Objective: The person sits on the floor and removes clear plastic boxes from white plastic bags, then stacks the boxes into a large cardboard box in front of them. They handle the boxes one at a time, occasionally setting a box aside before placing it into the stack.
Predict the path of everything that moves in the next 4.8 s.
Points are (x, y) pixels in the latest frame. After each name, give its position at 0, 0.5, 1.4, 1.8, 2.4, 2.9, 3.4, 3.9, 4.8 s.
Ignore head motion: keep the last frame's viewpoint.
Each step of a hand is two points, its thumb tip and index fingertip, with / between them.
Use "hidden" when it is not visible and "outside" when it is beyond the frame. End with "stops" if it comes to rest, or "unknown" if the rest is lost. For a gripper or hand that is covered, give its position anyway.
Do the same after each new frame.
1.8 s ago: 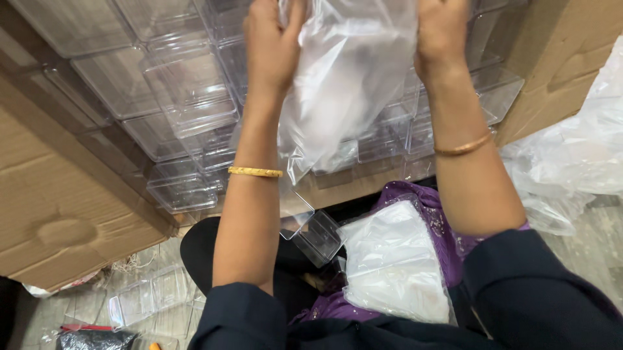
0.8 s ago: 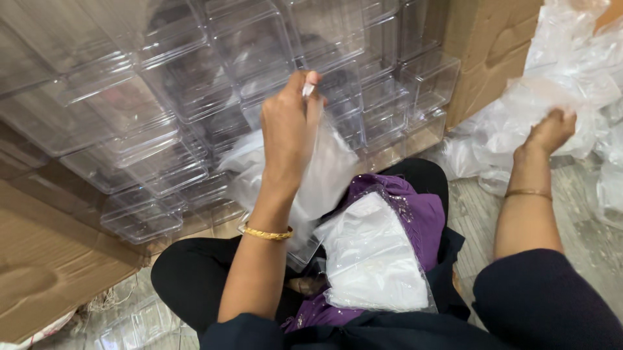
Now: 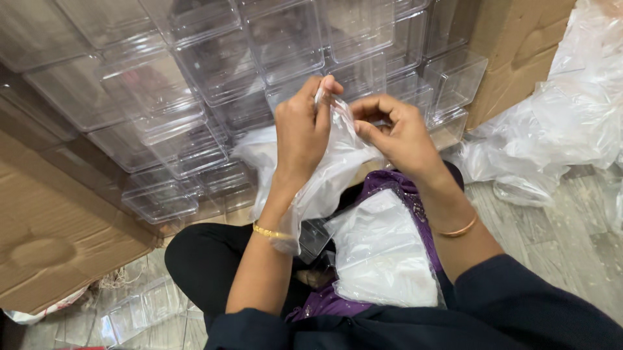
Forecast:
bunch of white plastic bags: (316, 175) (266, 171) (291, 170) (291, 125) (317, 144) (322, 181) (428, 233) (457, 236) (419, 244)
translucent plastic bag: hidden hidden (338, 81) (341, 12) (406, 66) (594, 93) hidden hidden hidden
clear plastic box: hidden hidden hidden hidden (410, 70) (594, 97) hidden hidden hidden
pile of bagged plastic boxes: (555, 117) (555, 117) (555, 117) (555, 117) (555, 117) (555, 117) (559, 128) (574, 104) (593, 132)
left hand: (330, 84)/(332, 91) (322, 106)/(317, 88) (295, 74)/(310, 52) (322, 42)/(321, 35) (336, 35)/(339, 29) (342, 84)/(350, 84) (466, 181)/(453, 177) (478, 164)/(457, 140) (458, 210)/(458, 208)
right hand: (362, 126)/(359, 115) (331, 137)/(332, 95) (438, 69)/(427, 76) outside (421, 46)/(400, 33) outside (473, 164)/(552, 159) (490, 111)/(579, 114) outside

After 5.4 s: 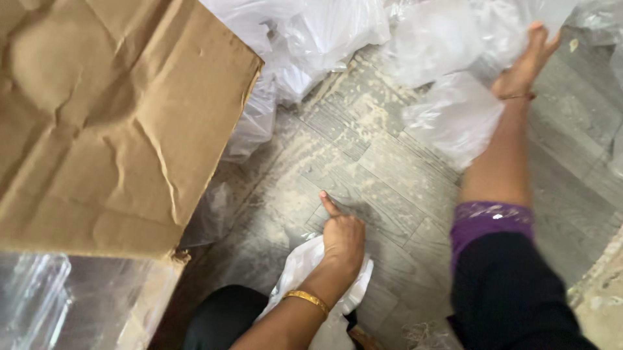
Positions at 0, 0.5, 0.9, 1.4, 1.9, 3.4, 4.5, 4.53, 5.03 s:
bunch of white plastic bags: (316, 282) (324, 277) (330, 301) outside outside outside outside outside outside
large cardboard box: (97, 224) (97, 224) (97, 224) outside outside outside outside stops
pile of bagged plastic boxes: (409, 39) (356, 23) outside outside stops
left hand: (345, 237)/(341, 234) (352, 221)/(347, 217) (331, 241)/(343, 219) outside outside outside outside outside outside
right hand: (550, 11)/outside (410, 35)/(443, 2) (380, 16)/outside outside outside (176, 343)/(179, 335) outside outside outside

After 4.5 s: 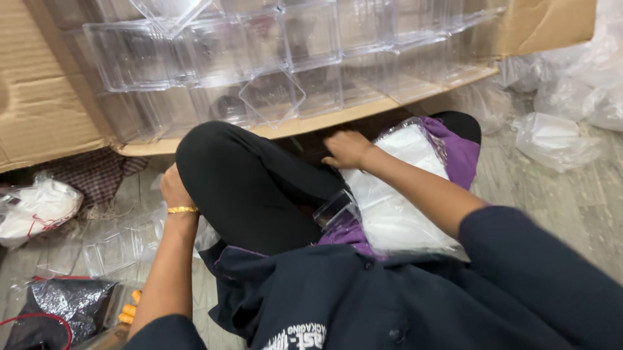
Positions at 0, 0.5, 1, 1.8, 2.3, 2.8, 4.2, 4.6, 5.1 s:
bunch of white plastic bags: (202, 233) (212, 237) (210, 238) (211, 239) (170, 213) (169, 208) (199, 213) (186, 237) (202, 241)
clear plastic lid: hidden hidden hidden (334, 150) (361, 139) (361, 147) (358, 141) (362, 137) (363, 133)
left hand: (201, 159)/(195, 165) (206, 166)/(200, 173) (206, 165)/(198, 170) (206, 165)/(201, 170) (215, 178)/(208, 183) (217, 184)/(208, 191) (178, 140)/(199, 150) (198, 163)/(212, 160) (196, 175)/(201, 177)
right hand: (321, 161)/(320, 142) (322, 170)/(317, 158) unknown

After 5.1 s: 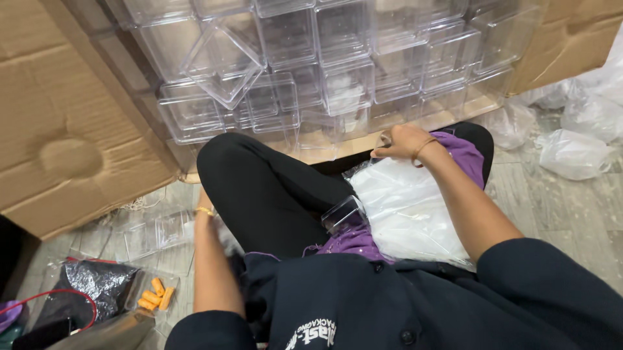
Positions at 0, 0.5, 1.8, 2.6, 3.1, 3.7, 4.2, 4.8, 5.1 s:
bunch of white plastic bags: (224, 235) (223, 189) (275, 213) (280, 216) (282, 220) (286, 222) (271, 204) (267, 204) (261, 216)
large cardboard box: (307, 78) (293, 69) stops
clear plastic box: hidden hidden (304, 153) (305, 156) (308, 155) (310, 155) (346, 135) stops
clear plastic lid: (384, 140) (361, 121) (327, 150) (328, 157) (328, 152) (328, 155) hidden hidden hidden
left hand: (223, 172)/(227, 175) (296, 148)/(291, 146) (284, 142)/(308, 140) (292, 137)/(314, 145) (294, 136)/(317, 144) (309, 137)/(312, 149) (292, 120)/(295, 117) (291, 124)/(297, 127) (299, 145)/(304, 148)
right hand: (375, 155)/(386, 149) (378, 125)/(376, 94) (329, 186)/(320, 111) (330, 190)/(315, 120) (328, 187)/(316, 113) (326, 193)/(321, 118) (331, 153)/(383, 108) (382, 124)/(381, 109) (393, 110)/(391, 106)

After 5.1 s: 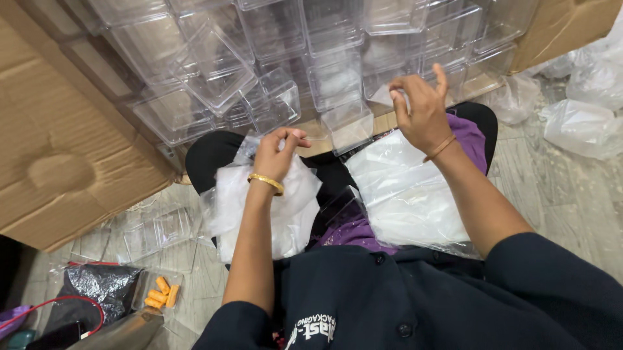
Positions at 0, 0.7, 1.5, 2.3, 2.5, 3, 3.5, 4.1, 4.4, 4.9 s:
bunch of white plastic bags: (265, 206) (276, 206) (272, 188) (278, 195) (282, 198) (259, 173) (259, 172) (287, 171) (301, 168) (288, 182)
clear plastic box: hidden hidden (378, 16) (327, 111) (328, 115) (329, 29) (323, 30) stops
clear plastic lid: (387, 94) (286, 118) (288, 93) (306, 112) (308, 116) hidden hidden hidden hidden hidden
translucent plastic bag: hidden hidden hidden hidden hidden hidden hidden hidden (308, 122) (329, 96)
left hand: (298, 133)/(303, 135) (300, 138)/(284, 102) (267, 94)/(310, 95) (303, 112)/(316, 106) (305, 114)/(320, 118) (247, 74)/(247, 66) (237, 72)/(240, 61) (285, 99)/(268, 61) (286, 89)/(278, 90) (280, 68)/(282, 84)
right hand: (393, 92)/(391, 87) (312, 135)/(302, 124) (362, 88)/outside (332, 164)/(320, 67) (333, 159)/(323, 69) (294, 54)/outside (304, 140)/(297, 123) (297, 128)/(291, 119) (325, 97)/(322, 91) (393, 53)/(385, 68)

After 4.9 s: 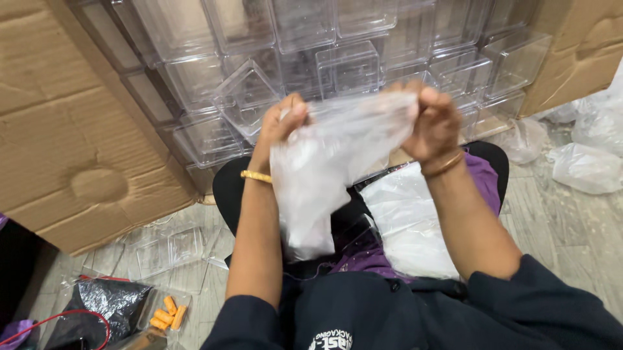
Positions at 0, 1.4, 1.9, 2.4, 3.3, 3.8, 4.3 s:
bunch of white plastic bags: (307, 209) (356, 185) (363, 172) (367, 178) (347, 169) (357, 170) (341, 180)
clear plastic box: (348, 70) (544, 132) hidden hidden hidden hidden hidden
translucent plastic bag: (350, 131) (549, 127) hidden hidden hidden hidden hidden
translucent plastic bag: hidden hidden hidden (386, 149) (391, 112) (365, 109) (395, 139)
clear plastic box: (409, 83) (409, 83) (409, 83) (409, 83) (409, 83) (406, 123) (403, 161)
left hand: (306, 104)/(306, 118) (378, 100)/(370, 93) (357, 93)/(361, 112) (383, 126)/(390, 122) (384, 103)/(380, 91) (365, 101)/(371, 88) (368, 80)/(367, 77)
right hand: (412, 97)/(404, 109) (576, 132)/(563, 121) (462, 134)/(463, 118) (408, 128)/(403, 122) (437, 96)/(429, 80) (426, 89)/(421, 83) (437, 92)/(384, 106)

